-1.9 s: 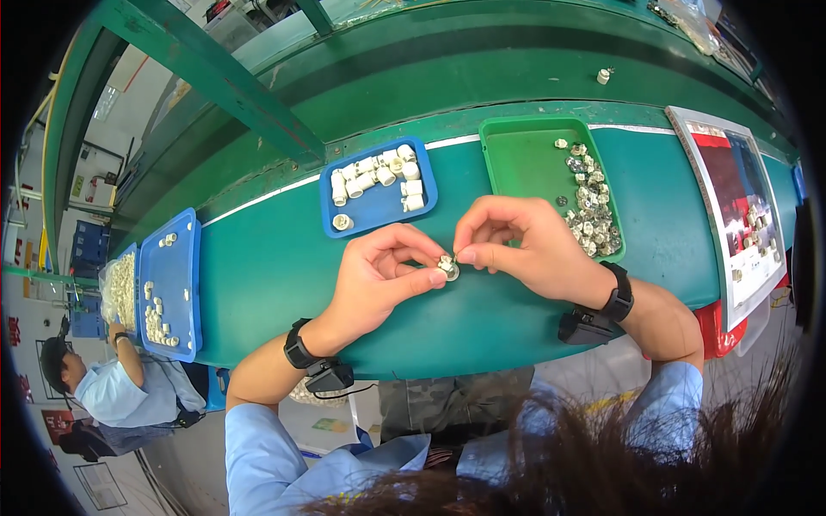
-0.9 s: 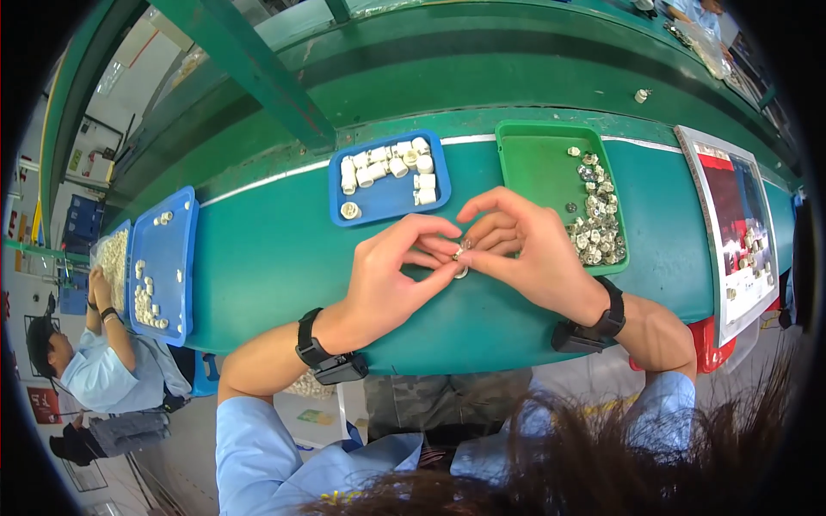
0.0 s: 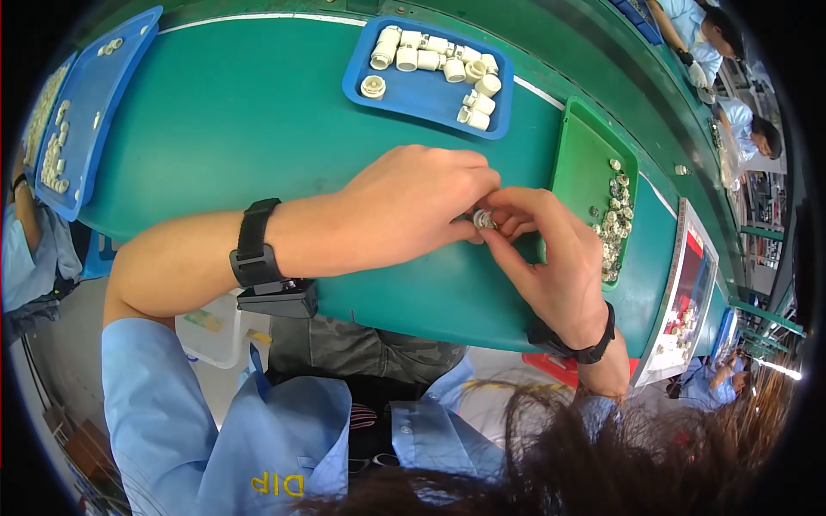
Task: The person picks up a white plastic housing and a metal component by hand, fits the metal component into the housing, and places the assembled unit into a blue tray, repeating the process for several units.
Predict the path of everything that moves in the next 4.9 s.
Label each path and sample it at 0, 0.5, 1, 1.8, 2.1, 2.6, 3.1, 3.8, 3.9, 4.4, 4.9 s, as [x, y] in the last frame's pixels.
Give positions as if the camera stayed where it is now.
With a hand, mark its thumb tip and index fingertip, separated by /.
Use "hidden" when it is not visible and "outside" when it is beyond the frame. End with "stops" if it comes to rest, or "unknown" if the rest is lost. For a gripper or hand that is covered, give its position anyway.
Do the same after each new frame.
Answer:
white plastic housing: [481, 221] hidden hidden hidden hidden [497, 230] [494, 209] [494, 210] [495, 212] [507, 209] [505, 219]
metal socket component: [487, 219] hidden hidden hidden [492, 222] [497, 216] [507, 208] [506, 206] [507, 207] [519, 198] [514, 204]
left hand: [469, 235]/[471, 206] [473, 229]/[476, 200] [447, 215]/[441, 192] [439, 214]/[440, 193] [476, 238]/[473, 203] [480, 253]/[464, 217] [491, 234]/[493, 205] [482, 239]/[495, 196] [481, 239]/[495, 197] [500, 234]/[496, 208] [495, 246]/[493, 212]
right hand: [493, 234]/[493, 201] [498, 238]/[499, 206] [480, 235]/[487, 214] [474, 239]/[480, 216] [492, 242]/[499, 190] [497, 258]/[498, 206] [506, 231]/[518, 180] [507, 217]/[521, 182] [506, 221]/[522, 185] [512, 233]/[535, 163] [502, 241]/[525, 178]

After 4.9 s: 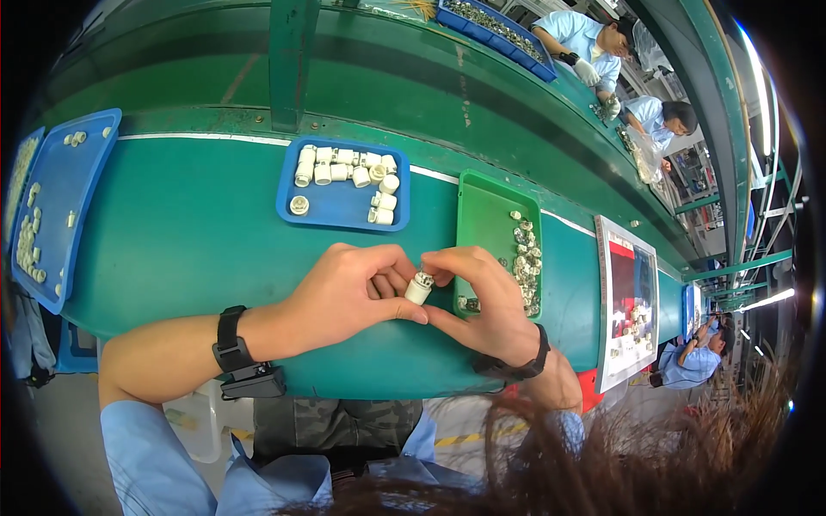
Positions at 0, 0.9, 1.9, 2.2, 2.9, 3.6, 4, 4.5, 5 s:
white plastic housing: [417, 293] [400, 285] [409, 300] [413, 303] [416, 305] [427, 319] [431, 327] [430, 327] [439, 346]
metal socket component: [423, 279] [412, 280] [423, 296] [426, 299] [434, 302] [441, 318] [449, 326] [449, 324] [465, 343]
left hand: [415, 316]/[409, 288] [398, 300]/[403, 275] [409, 319]/[404, 296] [415, 323]/[406, 301] [417, 322]/[407, 304] [409, 332]/[417, 315] [426, 343]/[422, 319] [432, 351]/[411, 318] [435, 366]/[408, 339]
right hand: [422, 310]/[423, 258] [415, 293]/[416, 252] [426, 311]/[433, 272] [434, 312]/[432, 270] [441, 312]/[434, 270] [436, 327]/[433, 291] [439, 328]/[439, 292] [440, 332]/[435, 292] [458, 352]/[435, 309]

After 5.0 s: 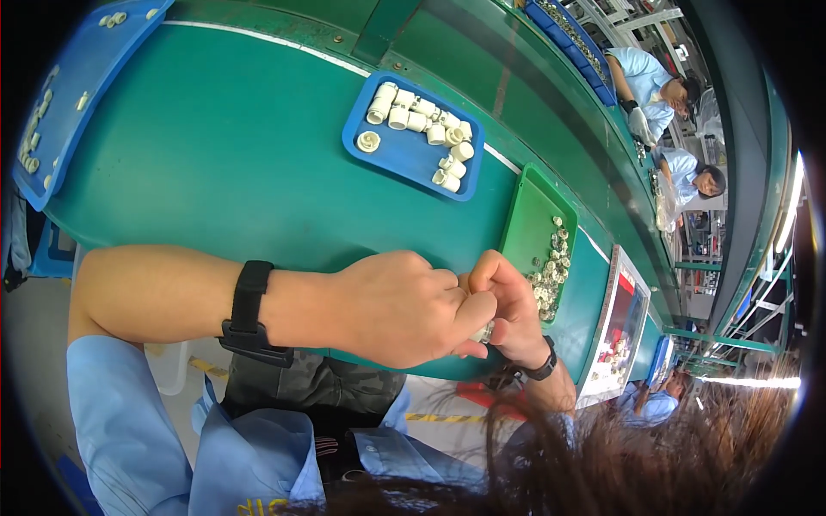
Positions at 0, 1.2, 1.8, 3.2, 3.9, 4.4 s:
white plastic housing: [481, 332] [551, 127] [627, 222] stops
metal socket component: [489, 332] hidden [631, 222] stops
metal socket component: hidden hidden hidden [454, 280] [456, 254] [457, 266]
left hand: [461, 349]/[445, 316] [404, 160]/[399, 127] [370, 147]/[374, 136] [441, 291]/[446, 262] [443, 263]/[455, 241] [446, 270]/[450, 254]
right hand: [502, 343]/[476, 292] [534, 124]/[543, 117] [544, 219]/[545, 211] [460, 297]/[469, 273] [468, 285]/[468, 270] [473, 271]/[475, 259]

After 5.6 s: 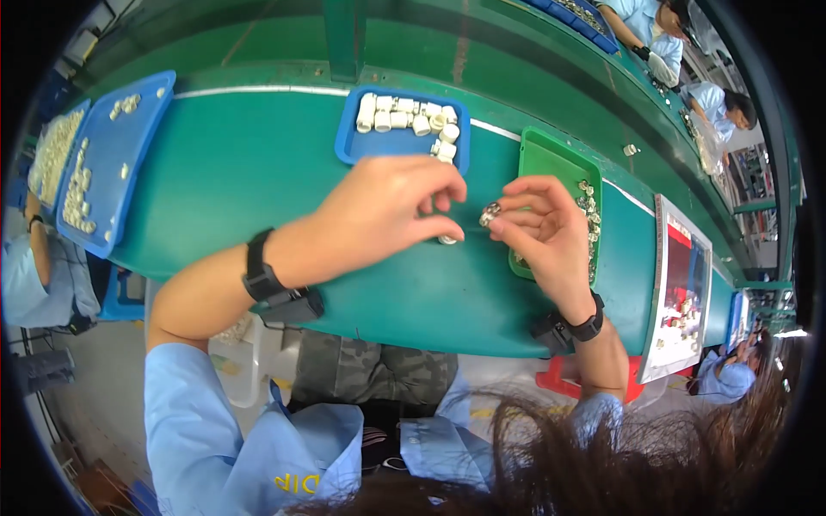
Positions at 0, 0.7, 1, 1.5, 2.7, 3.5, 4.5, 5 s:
metal socket component: [490, 215] [475, 240] [477, 238] [474, 244] [479, 256] [472, 239] [458, 239] [467, 230]
left hand: [452, 234]/[457, 195] [469, 257]/[465, 233] [468, 257]/[460, 234] [469, 261]/[457, 239] [471, 272]/[468, 255] [469, 259]/[458, 236] unknown
right hand: [492, 228]/[503, 191] [486, 253]/[497, 218] [490, 250]/[503, 213] [521, 266]/[550, 221] [495, 256]/[504, 239] [473, 248]/[486, 206] [467, 253]/[463, 225] [468, 260]/[473, 220]

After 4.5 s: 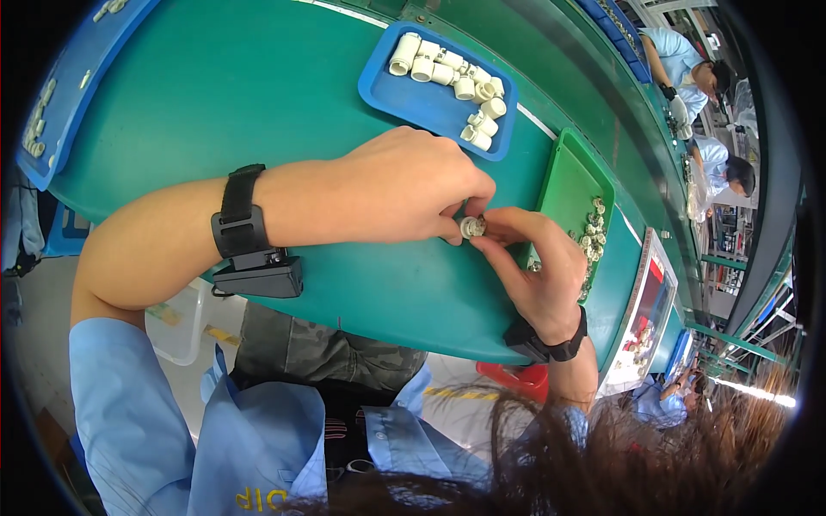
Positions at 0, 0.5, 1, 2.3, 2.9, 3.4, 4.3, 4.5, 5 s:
white plastic housing: [470, 228] [479, 233] [463, 245] [458, 202] [417, 54] [418, 70] [440, 73] [425, 68] [432, 84]
metal socket component: [475, 226] [484, 219] [468, 230] [462, 188] [420, 46] [420, 63] [441, 68] [425, 60] [439, 79]
right hand: [479, 242]/[488, 213] [481, 253]/[504, 211] [480, 258]/[500, 224] [499, 229]/[520, 196] [429, 22]/[450, 3] [427, 19]/outside [441, 32]/outside [435, 33]/outside [467, 64]/[451, 26]

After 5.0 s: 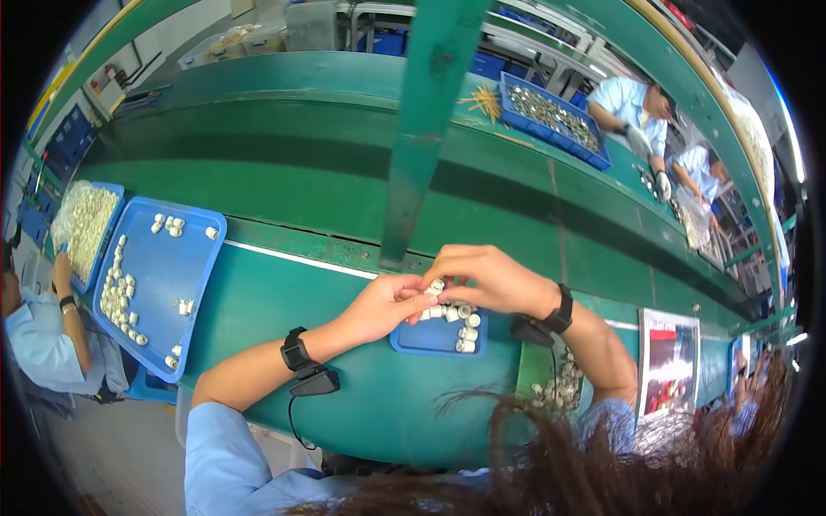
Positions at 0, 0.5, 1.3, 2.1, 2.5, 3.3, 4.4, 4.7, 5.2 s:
white plastic housing: [434, 290] [541, 236] stops
metal socket component: [438, 284] [545, 234] stops
white plastic housing: [424, 313] [424, 313] [461, 393] [442, 383] [451, 371] hidden hidden hidden [471, 387]
metal socket component: hidden hidden hidden hidden [536, 343] [483, 399] [476, 400] stops
left hand: [434, 300]/[435, 304] [404, 321]/[408, 301] [449, 387]/[453, 377] [438, 384]/[432, 376] [447, 373]/[442, 365] [474, 407]/[477, 389] [469, 412]/[474, 393] [470, 412]/[476, 394] [466, 412]/[471, 400]
right hand: [443, 308]/[427, 286] [541, 250]/[541, 231] [537, 359]/[539, 353] [548, 345]/[540, 340] [543, 346]/[540, 339] [490, 405]/[494, 399] [491, 410]/[489, 404] stops

